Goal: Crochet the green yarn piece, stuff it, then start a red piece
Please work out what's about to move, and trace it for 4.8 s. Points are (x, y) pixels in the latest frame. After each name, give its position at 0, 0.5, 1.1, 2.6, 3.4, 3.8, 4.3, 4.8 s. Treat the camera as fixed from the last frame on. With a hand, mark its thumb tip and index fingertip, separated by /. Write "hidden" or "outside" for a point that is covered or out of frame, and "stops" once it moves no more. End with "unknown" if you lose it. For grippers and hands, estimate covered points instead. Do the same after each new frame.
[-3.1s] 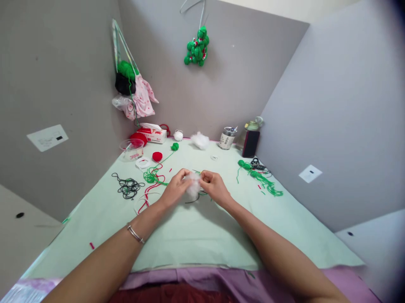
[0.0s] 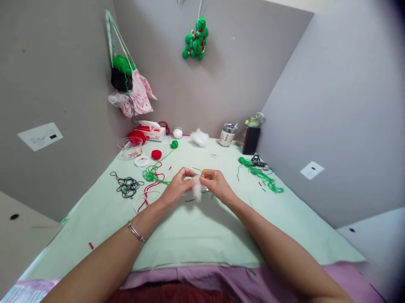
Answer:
white stuffing tuft: (197, 189) (191, 188) (191, 186) (195, 181) (192, 185) (195, 180) stops
right hand: (199, 179)/(203, 183) (194, 185)/(198, 187) (191, 189)/(196, 189) (196, 177)/(197, 179) (196, 186)/(196, 189) (197, 180)/(200, 187) (198, 180)/(201, 185) (195, 180)/(196, 187)

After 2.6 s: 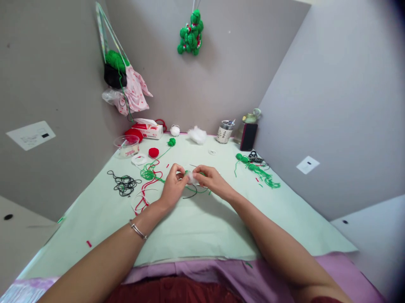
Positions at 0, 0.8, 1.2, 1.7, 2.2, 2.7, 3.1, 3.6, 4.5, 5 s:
right hand: (193, 174)/(194, 176) (193, 183)/(193, 186) (194, 176)/(197, 183) (195, 177)/(198, 182) (192, 177)/(193, 184) (193, 178)/(196, 185) (192, 179)/(197, 184) (189, 184)/(190, 188) (193, 179)/(196, 183) (191, 180)/(193, 185)

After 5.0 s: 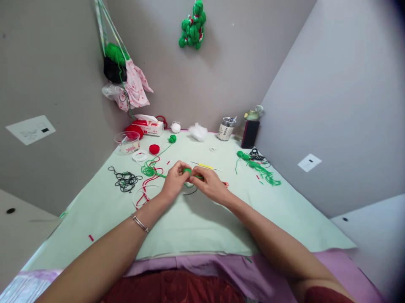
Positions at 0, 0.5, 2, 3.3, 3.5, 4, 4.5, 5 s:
small green crochet piece: (188, 171) (190, 171) (184, 153) (199, 177) (199, 177) (199, 177) (193, 166) (184, 163)
white stuffing tuft: hidden hidden hidden hidden (185, 134) (167, 142) (181, 165) (171, 164)
large white stuffing clump: (198, 132) (198, 132) (198, 132) (182, 132) (188, 121) (188, 128) stops
left hand: (194, 173)/(189, 169) (195, 171)/(188, 169) (188, 153)/(189, 151) (186, 132)/(180, 133) (187, 131)/(179, 134) (177, 140)/(177, 135) (193, 162)/(193, 158) (184, 163)/(183, 161)
right hand: (192, 177)/(194, 181) (194, 173)/(198, 179) (207, 150)/(206, 153) (182, 134)/(183, 129) (185, 125)/(188, 122) (192, 167)/(193, 163) (196, 161)/(192, 165) (200, 162)/(200, 170)

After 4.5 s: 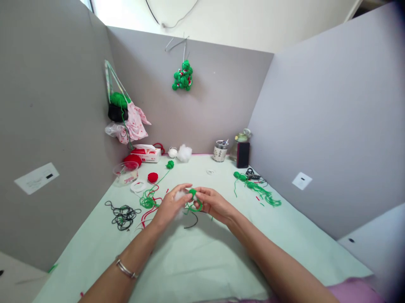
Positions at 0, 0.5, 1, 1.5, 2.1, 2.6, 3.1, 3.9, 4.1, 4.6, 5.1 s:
small green crochet piece: (192, 194) (183, 192) (188, 203) (190, 196) (192, 189) hidden hidden (190, 196) (185, 196) (188, 194) (186, 196)
white stuffing tuft: (180, 197) (170, 195) (176, 200) (195, 201) (186, 198) (184, 197) (183, 197) (187, 209) stops
left hand: (192, 193)/(191, 188) (183, 193)/(182, 191) (185, 193)/(186, 190) (199, 206)/(202, 197) (189, 195)/(186, 195) (189, 199)/(187, 191) (185, 198)/(181, 193) (193, 203)/(188, 195) (188, 202)/(187, 194) (188, 197)/(190, 193) (189, 202)/(189, 195)
right hand: (194, 192)/(191, 195) (198, 193)/(200, 201) (190, 203)/(197, 210) (194, 207)/(197, 209) (193, 194)/(197, 200) (191, 202)/(191, 207) (186, 203)/(191, 209) (190, 204)/(196, 212) (188, 209)/(192, 215) (190, 199)/(194, 208) (191, 204)/(197, 211)

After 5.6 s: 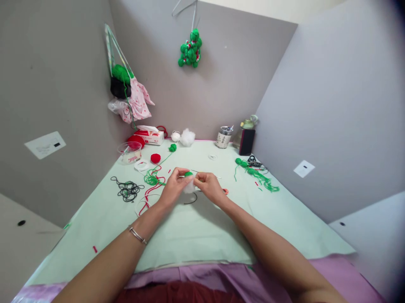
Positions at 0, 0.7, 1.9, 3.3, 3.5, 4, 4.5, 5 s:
right hand: (193, 180)/(198, 185) (194, 180)/(197, 186) (191, 178)/(192, 176) (195, 180)/(197, 184) (190, 181)/(193, 186) stops

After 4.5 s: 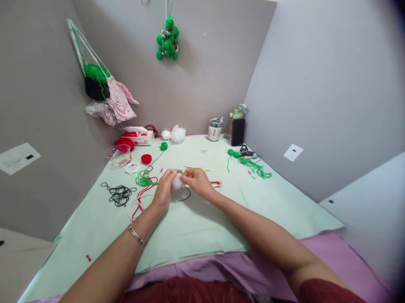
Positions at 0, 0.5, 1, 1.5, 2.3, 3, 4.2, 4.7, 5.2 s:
small green crochet piece: (180, 173) (180, 173) (176, 172) (176, 175) (171, 171) (169, 170) (176, 175) (172, 170) (169, 168)
yellow crochet hook: (199, 168) (199, 168) (199, 168) (199, 168) (196, 170) (187, 179) (180, 183) (189, 185) hidden
left hand: (178, 173)/(180, 172) (183, 177)/(181, 171) (180, 174)/(175, 170) (180, 175)/(176, 172) (175, 172)/(172, 166) (172, 171)/(170, 166) (176, 174)/(177, 172) (174, 173)/(177, 166) (168, 170)/(170, 165)
right hand: (181, 178)/(186, 181) (183, 178)/(185, 183) (182, 178)/(186, 184) (177, 184)/(177, 189) (193, 171)/(193, 168) (187, 181)/(178, 180) (180, 188)/(177, 187) (181, 183)/(172, 189) (198, 169)/(194, 167)

